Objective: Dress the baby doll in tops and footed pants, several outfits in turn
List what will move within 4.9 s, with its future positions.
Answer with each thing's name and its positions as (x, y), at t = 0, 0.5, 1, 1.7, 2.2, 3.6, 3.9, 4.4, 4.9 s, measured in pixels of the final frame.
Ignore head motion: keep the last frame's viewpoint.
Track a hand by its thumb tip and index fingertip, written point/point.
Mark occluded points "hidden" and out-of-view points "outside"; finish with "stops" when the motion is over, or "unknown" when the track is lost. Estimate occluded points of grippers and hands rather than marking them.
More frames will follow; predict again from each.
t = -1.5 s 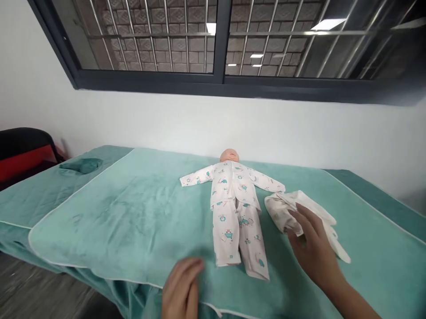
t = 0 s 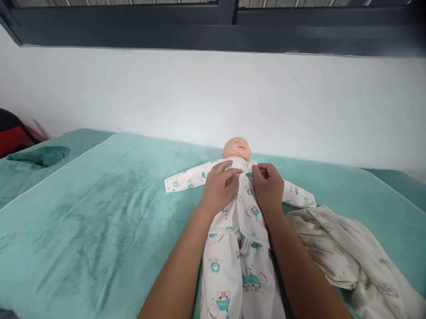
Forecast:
white baby top with teal print: (240, 197) (239, 200) (240, 199) (239, 200) (239, 199) (239, 201) (249, 199) stops
left hand: (233, 177)/(243, 173) (232, 178)/(240, 176) (232, 176)/(243, 175) (231, 176)/(244, 177) (236, 184)/(244, 178) (244, 194)/(236, 194) (230, 169)/(226, 178) (229, 176)/(228, 168) (211, 169)/(211, 165)
right hand: (254, 168)/(256, 169) (235, 180)/(245, 184) (247, 180)/(248, 185) (246, 179)/(245, 182) (253, 176)/(254, 180) (248, 186)/(244, 181) (271, 173)/(267, 179) (274, 177)/(276, 176) (269, 178)/(273, 177)

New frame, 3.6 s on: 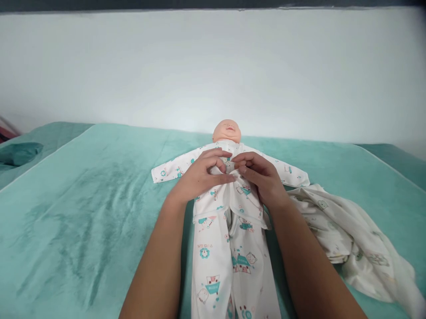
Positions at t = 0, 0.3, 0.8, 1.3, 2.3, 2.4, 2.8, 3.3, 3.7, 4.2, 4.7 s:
white baby top with teal print: (230, 186) (239, 183) (240, 183) (241, 183) (241, 192) (245, 190) (268, 184) (269, 185) (263, 186) (267, 190) (265, 184)
left hand: (233, 179)/(224, 179) (216, 152)/(213, 163) (217, 160)/(215, 152) (198, 155)/(198, 151) (185, 163)/(197, 150) (197, 161)/(208, 150) (202, 153)/(206, 149) (197, 155)/(201, 149) (198, 155)/(202, 149) (196, 154)/(197, 150) (186, 152)/(189, 160)
right hand: (237, 169)/(233, 164) (262, 153)/(257, 160) (265, 158)/(267, 157) (261, 160)/(265, 158) (227, 163)/(227, 153) (237, 163)/(235, 154) (277, 168)/(281, 163) (282, 167)/(283, 171) (265, 171)/(265, 158) (261, 159)/(259, 157) (263, 152)/(260, 150)

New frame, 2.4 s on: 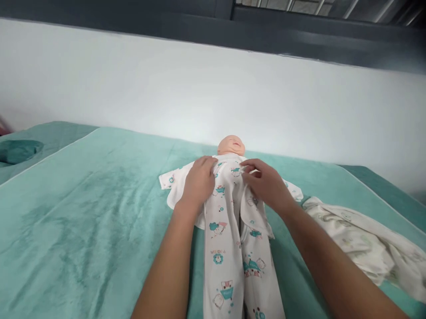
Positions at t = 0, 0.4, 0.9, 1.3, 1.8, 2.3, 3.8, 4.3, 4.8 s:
baby doll: (231, 188) (231, 188) (231, 188) (231, 188) (231, 188) (231, 188) (242, 189) (237, 188) (240, 184)
white baby top with teal print: (248, 200) (267, 196) (267, 197) (263, 197) (267, 201) (266, 195) (205, 195) (201, 193) (264, 198)
left hand: (207, 171)/(217, 161) (211, 163)/(214, 160) (206, 165)/(208, 160) (207, 165)/(209, 160) (205, 164)/(205, 160) (195, 162)/(196, 169) (190, 171)/(193, 153) (186, 171)/(190, 162) (214, 169)/(217, 158)
right hand: (246, 175)/(243, 166) (278, 181)/(280, 177) (281, 180)/(281, 184) (268, 184)/(267, 172) (262, 172)/(260, 171) (265, 166)/(262, 164) (218, 162)/(214, 158) (251, 163)/(244, 159) (267, 173)/(262, 165)

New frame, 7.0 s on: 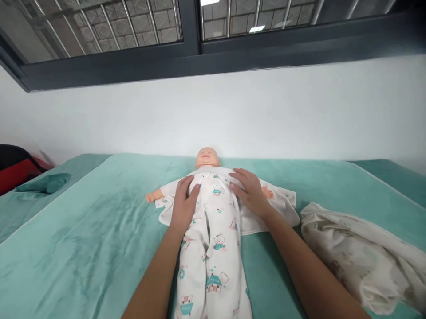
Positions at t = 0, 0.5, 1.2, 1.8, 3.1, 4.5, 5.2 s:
white baby pants with teal print: (212, 244) (211, 249) (214, 281) (215, 286) (215, 295) outside outside
left hand: (198, 183)/(196, 176) (197, 187)/(193, 189) (196, 191)/(190, 205) (200, 208)/(197, 206) (195, 258)/(189, 240) outside/(192, 285) outside/(195, 309)
right hand: (234, 184)/(231, 176) (224, 194)/(229, 185) (226, 194)/(235, 197) (233, 233)/(236, 218) (236, 242)/(247, 245) outside/(242, 278) outside

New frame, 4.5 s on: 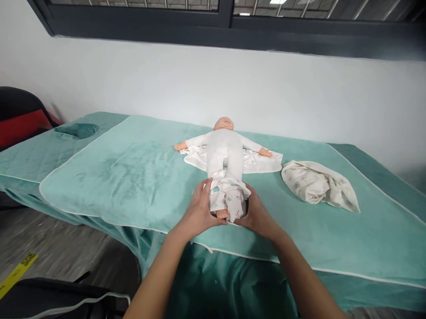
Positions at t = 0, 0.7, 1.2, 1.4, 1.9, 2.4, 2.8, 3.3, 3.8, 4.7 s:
white baby pants with teal print: (228, 197) (233, 206) (225, 256) (222, 265) (210, 230) (203, 207) (204, 202) (208, 193) (196, 217) (227, 175)
left hand: (227, 224)/(213, 179) (218, 212)/(215, 190) (192, 304)/(218, 237) (207, 304)/(202, 281) (187, 227)/(172, 229) (161, 185)/(146, 197) (159, 182)/(143, 190) (166, 160)/(136, 155) (195, 168)/(173, 148) (206, 218)/(206, 212)
right hand: (231, 219)/(240, 183) (245, 216)/(245, 207) (246, 259)/(236, 238) (253, 264)/(242, 258) (237, 226)/(243, 222) (226, 185)/(247, 190) (242, 169)/(257, 180) (238, 152)/(266, 175) unknown

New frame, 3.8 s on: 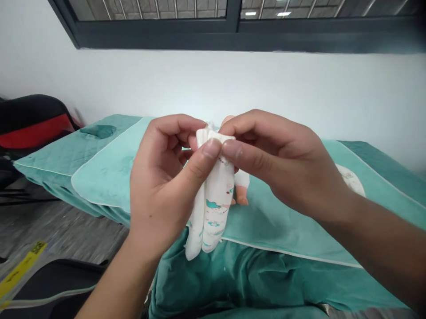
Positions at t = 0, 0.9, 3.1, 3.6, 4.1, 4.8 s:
baby doll: (240, 175) (240, 175) (172, 134) stops
white baby top with teal print: (256, 155) (256, 155) (256, 155) (256, 155) (231, 155) (221, 156)
white baby pants with teal print: (212, 195) (236, 167) (205, 187) (205, 187) (216, 188) (220, 168)
left hand: (221, 141)/(204, 131) (217, 202)/(217, 198) (165, 132)/(166, 134) (170, 156)/(181, 147) (207, 172)/(219, 161) (198, 160)/(197, 146)
right hand: (221, 148)/(215, 154) (249, 109)/(260, 109) (176, 115)/(180, 119) (213, 139)/(222, 140) (223, 174)/(227, 177) (232, 158)/(226, 158)

